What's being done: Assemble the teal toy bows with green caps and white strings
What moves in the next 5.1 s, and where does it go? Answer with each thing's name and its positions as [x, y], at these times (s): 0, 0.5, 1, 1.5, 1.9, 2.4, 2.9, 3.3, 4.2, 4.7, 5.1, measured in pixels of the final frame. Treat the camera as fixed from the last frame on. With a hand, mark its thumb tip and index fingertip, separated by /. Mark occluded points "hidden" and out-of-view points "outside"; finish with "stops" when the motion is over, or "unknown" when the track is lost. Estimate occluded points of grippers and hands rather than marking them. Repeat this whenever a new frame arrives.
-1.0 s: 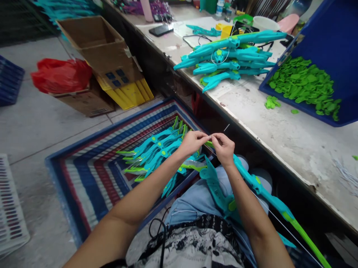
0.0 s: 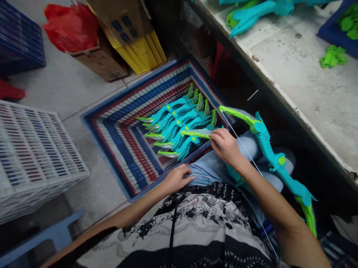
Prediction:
teal toy bow with green tips: [238, 177] [238, 181] [249, 191] [249, 187] [249, 188] [243, 189] [244, 195] [256, 199] [252, 195] [262, 204] [260, 209]
white string: [204, 179] [226, 197] [233, 206] [237, 183] [237, 183] [236, 185] [232, 145] [228, 132] [246, 191] [253, 191] [246, 196]
left hand: [194, 175]/[191, 176] [205, 162]/[200, 170] [207, 147]/[205, 150] [211, 113]/[212, 117] [212, 113]/[212, 116] [214, 113]/[209, 111] [214, 115]/[208, 114] [226, 105]/[226, 113] [223, 108]/[215, 112] [225, 113]/[225, 112] [226, 117]/[221, 119]
right hand: [212, 137]/[207, 137] [211, 139]/[206, 129] [216, 146]/[211, 136] [215, 146]/[212, 137] [215, 146]/[211, 137] [218, 121]/[216, 115] [227, 100]/[228, 105] [245, 99]/[240, 107] [220, 109]/[212, 105] [225, 108]/[219, 111] [227, 114]/[223, 118]

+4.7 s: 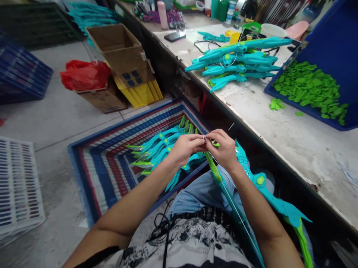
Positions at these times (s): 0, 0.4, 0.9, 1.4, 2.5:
teal toy bow with green tips: [260, 181] [260, 181] [260, 181] [260, 181] [252, 186]
teal toy bow with green tips: [235, 208] [236, 214] [234, 220] [231, 223] [243, 200]
white string: [234, 205] [229, 211] [215, 209] [206, 205] [248, 169]
left hand: [207, 141]/[207, 141] [208, 144]/[205, 145] [200, 151]/[200, 155] [193, 159]/[195, 161] [234, 187]/[243, 176]
right hand: [207, 138]/[203, 140] [209, 142]/[206, 145] [202, 151]/[198, 153] [197, 156]/[195, 160] [258, 194]/[251, 188]

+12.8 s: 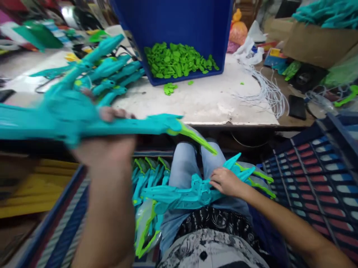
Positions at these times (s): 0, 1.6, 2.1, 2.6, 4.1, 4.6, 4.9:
bunch of teal toy bows: [199, 194] hidden hidden [207, 194] [207, 194] [207, 194] [205, 200]
handful of green caps: hidden [185, 66] [175, 85] [178, 92] stops
right hand: [209, 181]/[208, 178] [181, 54]/[186, 56] [180, 78]/[182, 74] [195, 101]/[192, 99] [202, 154]/[201, 144] [204, 165]/[203, 153] [213, 186]/[216, 188]

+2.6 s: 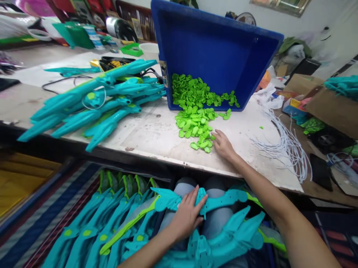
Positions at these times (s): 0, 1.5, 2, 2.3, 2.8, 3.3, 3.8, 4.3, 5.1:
teal toy bow with green tips: [202, 201] [210, 206] [206, 205] [206, 202] [207, 207] [203, 206] [202, 203] [204, 205] [201, 204]
bunch of teal toy bows: [200, 252] [200, 252] [200, 252] outside outside outside stops
white string: hidden hidden hidden hidden [285, 157] [299, 220] [295, 213] [289, 211] [259, 239]
left hand: [197, 216]/[207, 195] [214, 202]/[213, 195] [209, 197]/[209, 187] [208, 195]/[207, 184] [229, 265]/outside [264, 230]/[264, 230] [282, 238]/[284, 242] [291, 248]/[288, 247] unknown
right hand: [213, 140]/[209, 134] [209, 208]/[210, 194] [209, 226]/[211, 207] [216, 263]/[219, 266] [279, 168]/[276, 165] [299, 259]/[297, 255] [294, 241]/[290, 240] [291, 246]/[287, 243] [288, 237]/[296, 224]

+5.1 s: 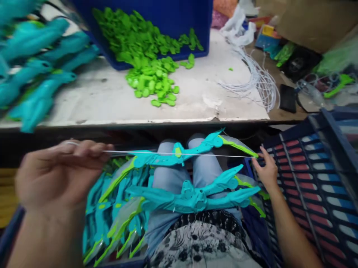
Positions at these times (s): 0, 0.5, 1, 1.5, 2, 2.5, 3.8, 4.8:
teal toy bow with green tips: [178, 154] [182, 153] [186, 148] [183, 149] [178, 153] [162, 158] [173, 152] [175, 151]
white string: [218, 157] [162, 185] [158, 157] [159, 152] [153, 154] [122, 171] [149, 147] [152, 146]
right hand: [255, 157]/[261, 146] [166, 160]/[157, 156] [174, 151]/[162, 148] [172, 152]/[163, 147] [158, 150]/[154, 146] [63, 163]/[75, 161] [44, 150]/[50, 153] [41, 155]/[43, 159]

